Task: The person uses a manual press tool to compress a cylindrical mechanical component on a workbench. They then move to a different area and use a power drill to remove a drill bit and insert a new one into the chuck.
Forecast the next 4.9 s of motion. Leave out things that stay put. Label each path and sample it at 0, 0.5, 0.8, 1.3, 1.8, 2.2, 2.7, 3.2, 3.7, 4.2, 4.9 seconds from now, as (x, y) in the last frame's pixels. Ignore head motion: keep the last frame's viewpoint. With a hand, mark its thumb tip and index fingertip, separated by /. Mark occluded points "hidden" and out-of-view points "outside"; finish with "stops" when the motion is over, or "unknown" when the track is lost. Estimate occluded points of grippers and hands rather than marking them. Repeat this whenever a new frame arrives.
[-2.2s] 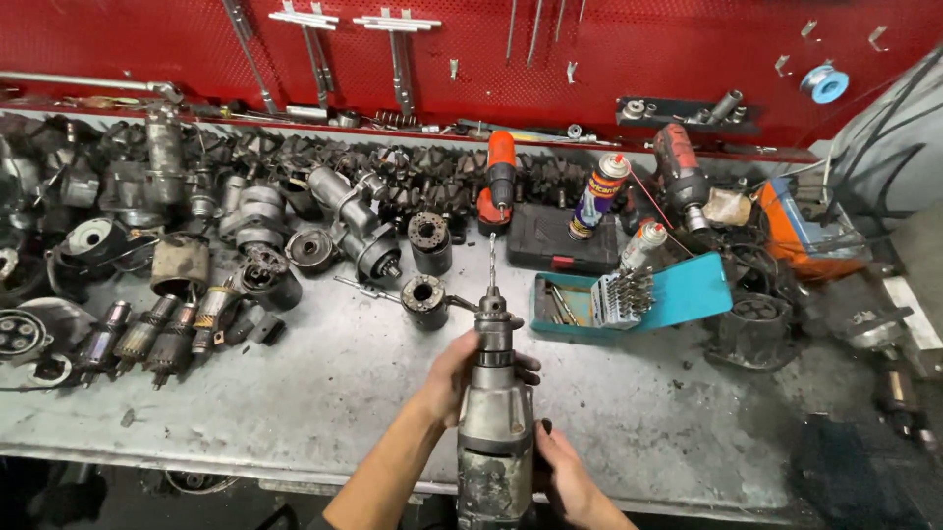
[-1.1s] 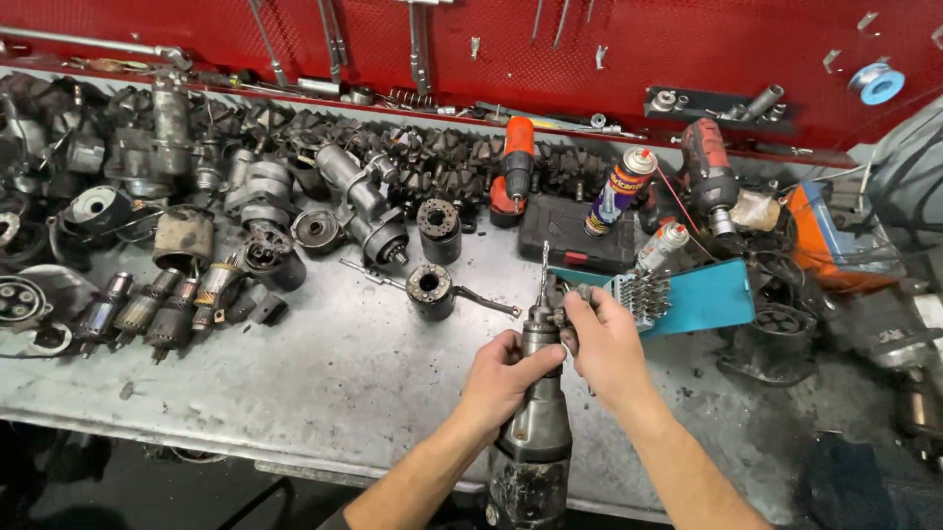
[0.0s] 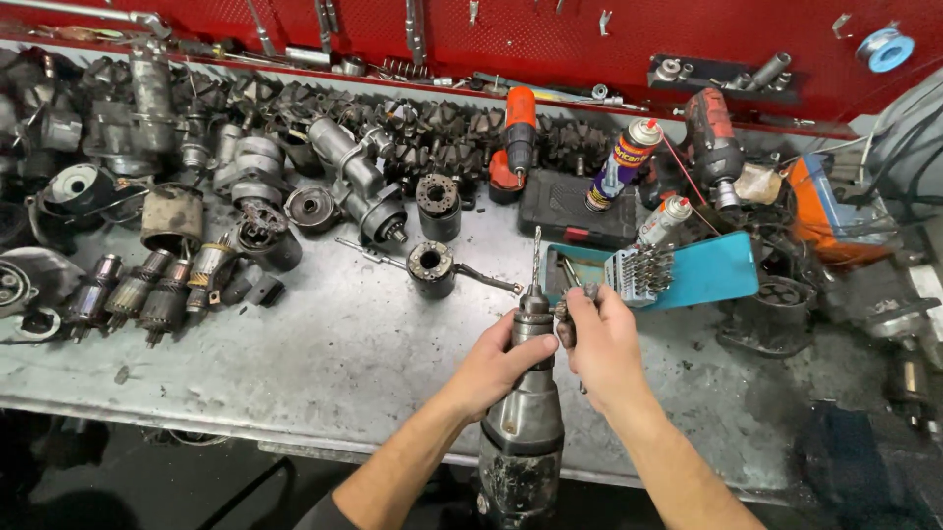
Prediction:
large grey power drill: (525, 412) (532, 420) (535, 421) (540, 427) (541, 427) (539, 427) (524, 427) (492, 418) (491, 415) (491, 423) (482, 420)
T-shaped chuck key: (569, 319) (569, 316) (575, 317) (570, 329) (561, 328) (557, 330) (557, 346) (575, 372) (539, 430) stops
short thin drill bit: (536, 253) (548, 263) (548, 264) (556, 274) (549, 274) (543, 270) (537, 276) (463, 269) (462, 261) (463, 269) (446, 275)
left hand: (550, 342)/(553, 329) (537, 326)/(565, 329) (539, 327)/(566, 337) (537, 327)/(567, 352) (533, 331)/(569, 348) (522, 334)/(563, 354) (526, 369)/(554, 363) (475, 367)/(503, 349) (478, 376)/(504, 333) (451, 392)/(513, 332) (479, 351)/(478, 334)
right hand: (575, 291)/(572, 308) (570, 292)/(582, 312) (570, 294)/(587, 314) (562, 327)/(578, 320) (559, 336)/(572, 321) (552, 334)/(567, 323) (559, 349)/(557, 330) (583, 338)/(569, 344) (537, 442)/(498, 396) (538, 457)/(497, 406) (524, 463)/(501, 403)

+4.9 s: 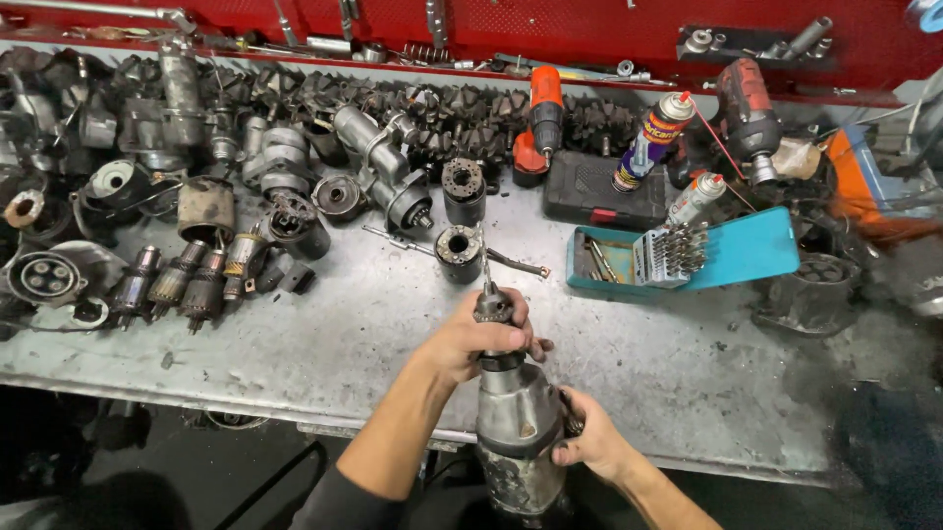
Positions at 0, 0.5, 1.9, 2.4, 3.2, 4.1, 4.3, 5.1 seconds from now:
large grey power drill: (516, 409) (517, 403) (535, 418) (538, 417) (551, 396) (553, 424) stops
T-shaped chuck key: (573, 423) (583, 417) (580, 326) (580, 329) (579, 317) (585, 315) (586, 334) (587, 271)
short thin drill bit: (485, 259) (490, 249) (534, 255) (534, 258) (551, 275) (548, 275) (553, 280) (567, 278)
left hand: (518, 339)/(516, 321) (499, 311)/(526, 328) (547, 336)/(572, 332) (548, 336)/(571, 333) (561, 341)/(579, 349) (567, 366)/(576, 364) (564, 367)/(573, 369) (571, 364)/(574, 369)
right hand: (557, 456)/(533, 393) (583, 394)/(578, 393) (574, 293)/(566, 304) (573, 294)/(567, 305) (578, 300)/(571, 312) (577, 305)/(585, 320) (575, 323)/(589, 320) (556, 285)/(553, 280)

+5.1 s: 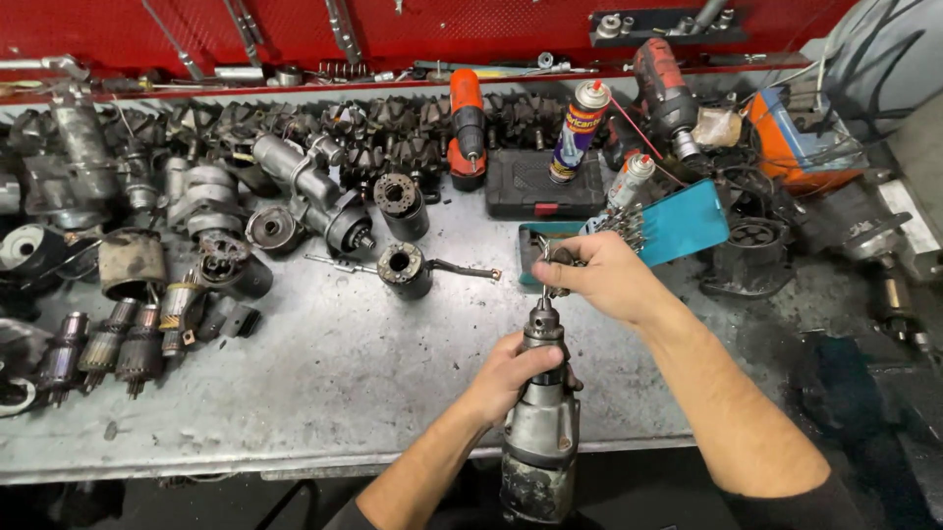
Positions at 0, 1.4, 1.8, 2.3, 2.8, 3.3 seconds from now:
large grey power drill: (542, 418) (513, 415) (504, 423) (506, 414) (510, 420) (527, 422)
short thin drill bit: (545, 266) (480, 259) (454, 286) (434, 328) hidden hidden
left hand: (557, 352)/(560, 356) (501, 274)/(517, 274) (440, 233)/(464, 258) (433, 337)/(423, 343) (481, 324)/(495, 305) (511, 345)/(515, 312)
right hand: (535, 274)/(533, 269) (557, 488)/(519, 445) (559, 493)/(521, 455) (558, 483)/(528, 446) (558, 492)/(533, 459) (569, 491)/(542, 458)

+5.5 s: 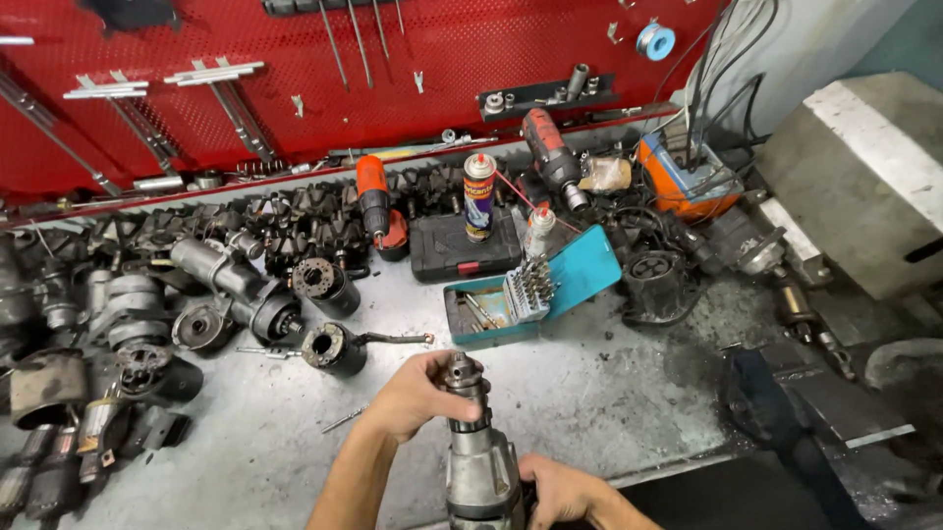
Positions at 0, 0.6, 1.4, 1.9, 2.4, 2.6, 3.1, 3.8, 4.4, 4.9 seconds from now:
large grey power drill: (480, 468) (486, 476) (478, 470) (470, 463) (450, 450) (430, 453) (419, 446) (502, 442) (513, 449) (510, 441)
T-shaped chuck key: hidden hidden hidden (491, 402) (503, 386) (556, 384) stops
long thick drill bit: (480, 312) (480, 312) (480, 312) (480, 312) (480, 312) (480, 312) (496, 260) (495, 208) (461, 235) (462, 252)
left hand: (480, 409)/(481, 375) (506, 406)/(483, 375) (446, 385)/(490, 386) (445, 381)/(472, 386) (409, 380)/(450, 376) (387, 389)/(431, 382) (368, 400)/(411, 380) (479, 368)/(503, 364) (502, 376)/(519, 371) (498, 365)/(520, 367)
right hand: outside/(493, 526) outside/(496, 514) outside/(502, 499) (504, 427)/(499, 411) (511, 415)/(501, 387) (508, 310)/(511, 304) (516, 291)/(520, 280) (543, 275)/(544, 257) (499, 308)/(495, 298) (498, 317)/(502, 319)

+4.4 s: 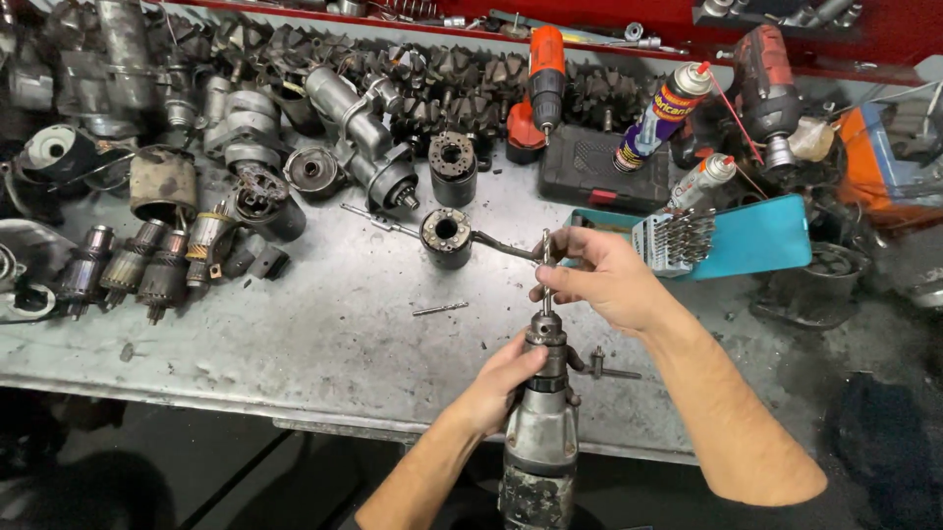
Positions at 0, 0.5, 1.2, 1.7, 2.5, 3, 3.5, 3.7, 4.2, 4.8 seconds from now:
large grey power drill: (541, 430) (539, 423) (547, 422) (550, 403) (553, 401) (547, 404) (546, 400) (550, 404) stops
long thick drill bit: (547, 272) (540, 272) (543, 275) (554, 246) (578, 255) (571, 260) (577, 257) (592, 268) stops
left hand: (538, 348)/(556, 341) (535, 337)/(559, 339) (542, 364)/(558, 316) (586, 412)/(543, 311) (585, 406)/(532, 294) (576, 401)/(531, 290) (575, 396)/(524, 290) (579, 401)/(530, 293) (578, 398)/(532, 297) (576, 393)/(523, 302)
right hand: (544, 273)/(539, 258) (541, 281)/(544, 282) (563, 357)/(522, 297) (559, 348)/(568, 282) (564, 346)/(565, 294) (582, 348)/(557, 288) (561, 346)/(563, 286) (586, 348)/(547, 285) (553, 349)/(547, 291) (562, 337)/(555, 288)

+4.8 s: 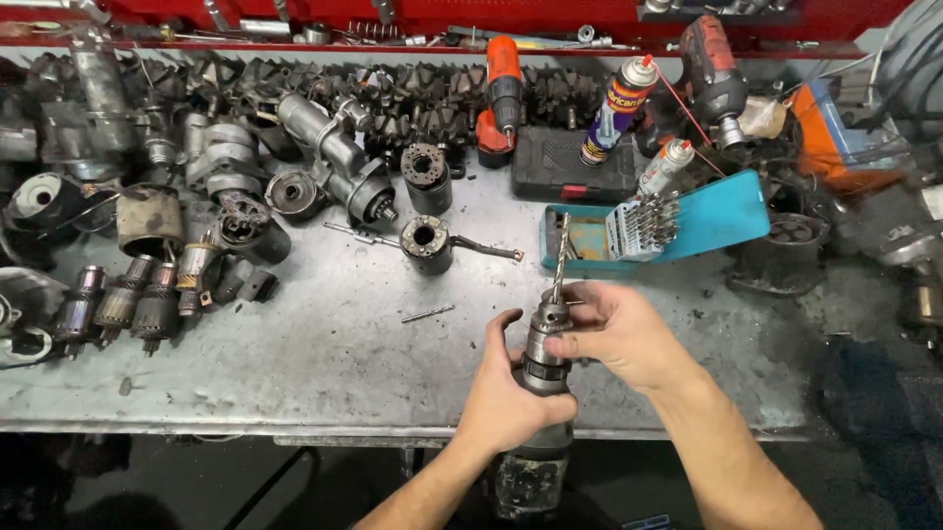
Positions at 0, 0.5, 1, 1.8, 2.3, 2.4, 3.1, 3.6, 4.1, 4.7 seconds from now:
large grey power drill: (538, 417) (520, 418) (507, 423) (503, 422) (503, 427) (503, 426) (506, 424) (499, 418) (505, 424) (497, 421)
T-shaped chuck key: hidden (580, 363) (573, 362) (536, 325) (532, 342) (534, 339) (546, 331) (532, 327) (530, 343) (521, 307)
long thick drill bit: (561, 256) (526, 252) (499, 260) (506, 258) (514, 261) (514, 261) (517, 261) (501, 259) (518, 265) (499, 265)
left hand: (568, 400)/(514, 312) (545, 394)/(512, 318) (501, 343)/(515, 333) (503, 338)/(519, 327) (510, 342)/(524, 333) (513, 342)/(523, 335) (519, 343)/(518, 338) (506, 339)/(513, 337) (513, 344)/(524, 331) (504, 340)/(511, 345)
right hand: (553, 344)/(545, 297) (573, 346)/(574, 320) (576, 381)/(574, 356) (551, 341)/(530, 306) (530, 356)/(513, 319) (524, 348)/(518, 317) (539, 311)/(532, 287) (573, 349)/(536, 314) (540, 323)/(530, 315) (516, 312)/(529, 315)

